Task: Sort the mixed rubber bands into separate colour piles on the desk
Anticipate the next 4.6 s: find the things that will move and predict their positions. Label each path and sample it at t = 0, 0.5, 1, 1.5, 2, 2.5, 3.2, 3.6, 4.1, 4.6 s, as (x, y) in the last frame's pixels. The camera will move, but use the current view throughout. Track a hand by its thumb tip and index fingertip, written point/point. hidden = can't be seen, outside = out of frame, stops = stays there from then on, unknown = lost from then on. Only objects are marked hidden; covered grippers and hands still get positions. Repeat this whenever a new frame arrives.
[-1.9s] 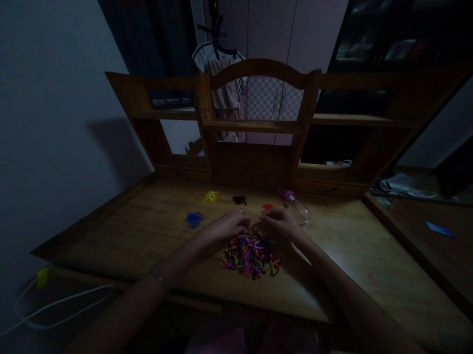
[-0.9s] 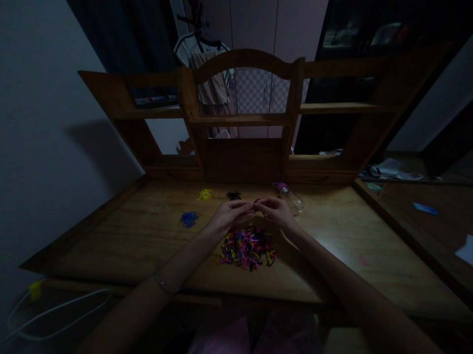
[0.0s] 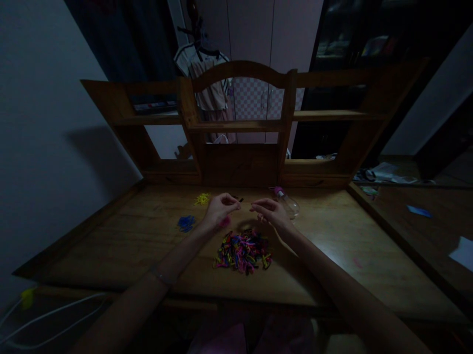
black rubber band: (241, 200) (229, 199) hidden hidden hidden hidden hidden hidden hidden hidden
black rubber band: hidden hidden hidden (249, 228) (246, 214) (229, 198) hidden hidden hidden hidden
yellow rubber band: hidden hidden hidden hidden hidden (249, 223) (247, 223) (205, 195) hidden hidden
left hand: (241, 204)/(237, 204) (227, 201)/(227, 198) (227, 200)/(228, 198) (245, 213)/(245, 210) (245, 215)/(248, 214) (227, 198)/(229, 195) (245, 230)/(246, 227) (214, 195)/(214, 196) (226, 195)/(227, 196) (237, 207)/(239, 207)
right hand: (255, 205)/(254, 205) (254, 210)/(254, 213) (250, 230)/(248, 228) (251, 227)/(251, 228) (251, 217)/(252, 218) (254, 215)/(253, 218) (256, 214)/(256, 217) (259, 208)/(259, 213) (261, 227)/(259, 226) (258, 239)/(253, 234)

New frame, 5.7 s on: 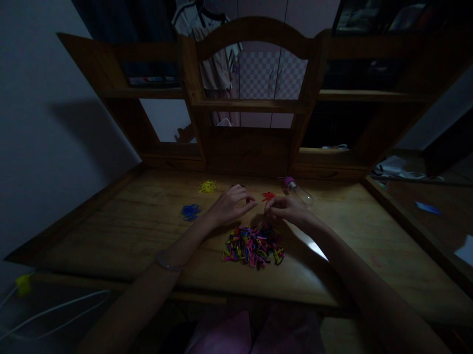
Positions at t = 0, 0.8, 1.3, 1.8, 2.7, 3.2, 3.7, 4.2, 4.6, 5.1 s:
black rubber band: (264, 216) (260, 207) (246, 187) (233, 188) hidden hidden hidden hidden hidden hidden
black rubber band: hidden hidden hidden hidden hidden hidden hidden (266, 221) (262, 205) (233, 188)
left hand: (256, 205)/(255, 204) (261, 212)/(263, 211) (244, 192)/(245, 192) (233, 191)/(233, 188) (246, 198)/(248, 198) (247, 199)/(249, 200) (248, 199)/(250, 200) (254, 204)/(255, 204) (261, 211)/(262, 210) (232, 188)/(233, 187)
right hand: (266, 211)/(267, 213) (264, 206)/(264, 207) (266, 201)/(268, 201) (270, 201)/(269, 203) (271, 230)/(263, 222) (269, 235)/(259, 232) (270, 232)/(266, 230) (269, 224)/(268, 222) (263, 205)/(264, 207) (271, 194)/(269, 203)

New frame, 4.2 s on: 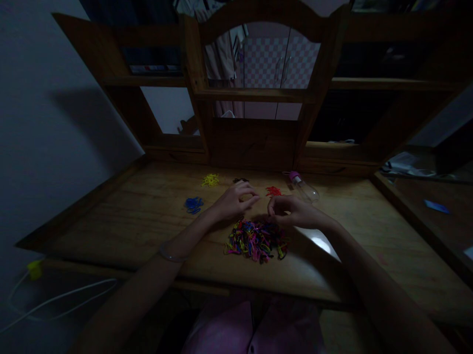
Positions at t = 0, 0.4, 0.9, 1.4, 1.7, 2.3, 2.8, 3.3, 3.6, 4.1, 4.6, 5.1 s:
black rubber band: (271, 216) (266, 200) (236, 182) hidden hidden hidden hidden hidden hidden hidden hidden hidden
black rubber band: hidden hidden hidden hidden hidden hidden hidden hidden hidden hidden (272, 216) (263, 198)
left hand: (258, 199)/(259, 199) (265, 206)/(266, 204) (235, 181)/(236, 181) (242, 184)/(247, 181) (252, 191)/(259, 191) (251, 193)/(258, 193) (252, 193)/(258, 192) (252, 193)/(258, 193) (252, 193)/(258, 193) (252, 194)/(258, 194) (253, 195)/(258, 194) (263, 205)/(265, 198)
right hand: (273, 219)/(272, 217) (267, 199)/(269, 201) (276, 189)/(274, 197) (281, 227)/(276, 222) (281, 245)/(274, 234) (279, 241)/(277, 240) (280, 228)/(280, 225) (278, 223)/(275, 223) (277, 229)/(271, 225) (277, 229)/(270, 228) (276, 219)/(273, 216) (268, 202)/(266, 198)

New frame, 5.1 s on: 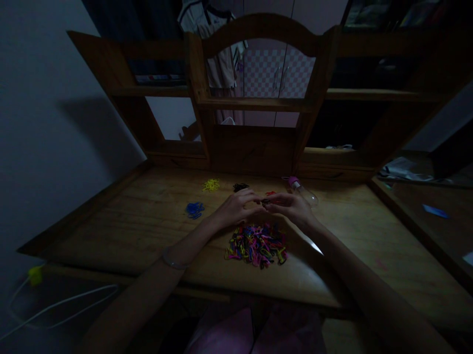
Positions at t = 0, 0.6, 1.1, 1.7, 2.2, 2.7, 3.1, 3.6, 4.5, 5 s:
black rubber band: (263, 203) (247, 190) (235, 185) hidden hidden hidden hidden hidden hidden hidden
blue rubber band: hidden hidden hidden hidden hidden hidden hidden (273, 215) (261, 199) (208, 187)
left hand: (263, 210)/(265, 203) (245, 183)/(245, 190) (233, 176)/(236, 184) (250, 192)/(256, 193) (258, 208)/(268, 208) (257, 207)/(265, 207) (263, 208)/(268, 207) (271, 219)/(270, 217) (260, 200)/(261, 201) (207, 188)/(207, 190)
right hand: (268, 207)/(265, 203) (264, 191)/(265, 190) (247, 183)/(244, 180) (285, 217)/(278, 217) (284, 229)/(278, 225) (281, 231)/(280, 226) (280, 228)/(280, 224) (277, 221)/(277, 217) (277, 210)/(280, 208) (284, 205)/(285, 208)

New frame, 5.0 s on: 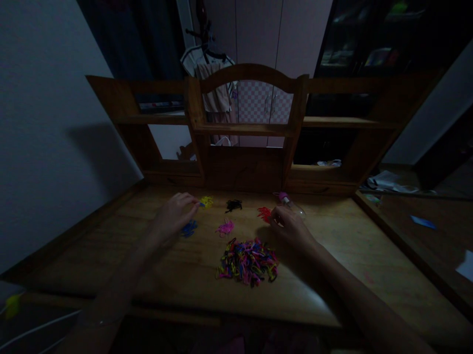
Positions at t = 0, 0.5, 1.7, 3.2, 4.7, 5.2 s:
pink rubber band: hidden hidden hidden (225, 272) (223, 225) hidden
left hand: (200, 205)/(200, 207) (185, 225)/(186, 226) (223, 262)/(238, 255) (221, 275)/(226, 272) (225, 227)/(227, 223) (224, 248)/(229, 242)
right hand: (274, 220)/(275, 223) (275, 219)/(275, 223) (266, 251)/(262, 252) (258, 256)/(256, 255) (260, 235)/(255, 237) (263, 227)/(258, 231)

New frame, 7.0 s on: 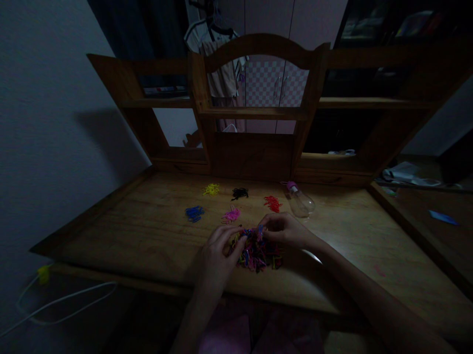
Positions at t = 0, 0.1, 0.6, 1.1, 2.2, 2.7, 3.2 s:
left hand: (243, 237)/(244, 229) (253, 241)/(254, 231) (256, 237)/(258, 236) (254, 235)/(255, 235) (255, 238)/(256, 238) (249, 242)/(251, 243) (248, 238)/(251, 236)

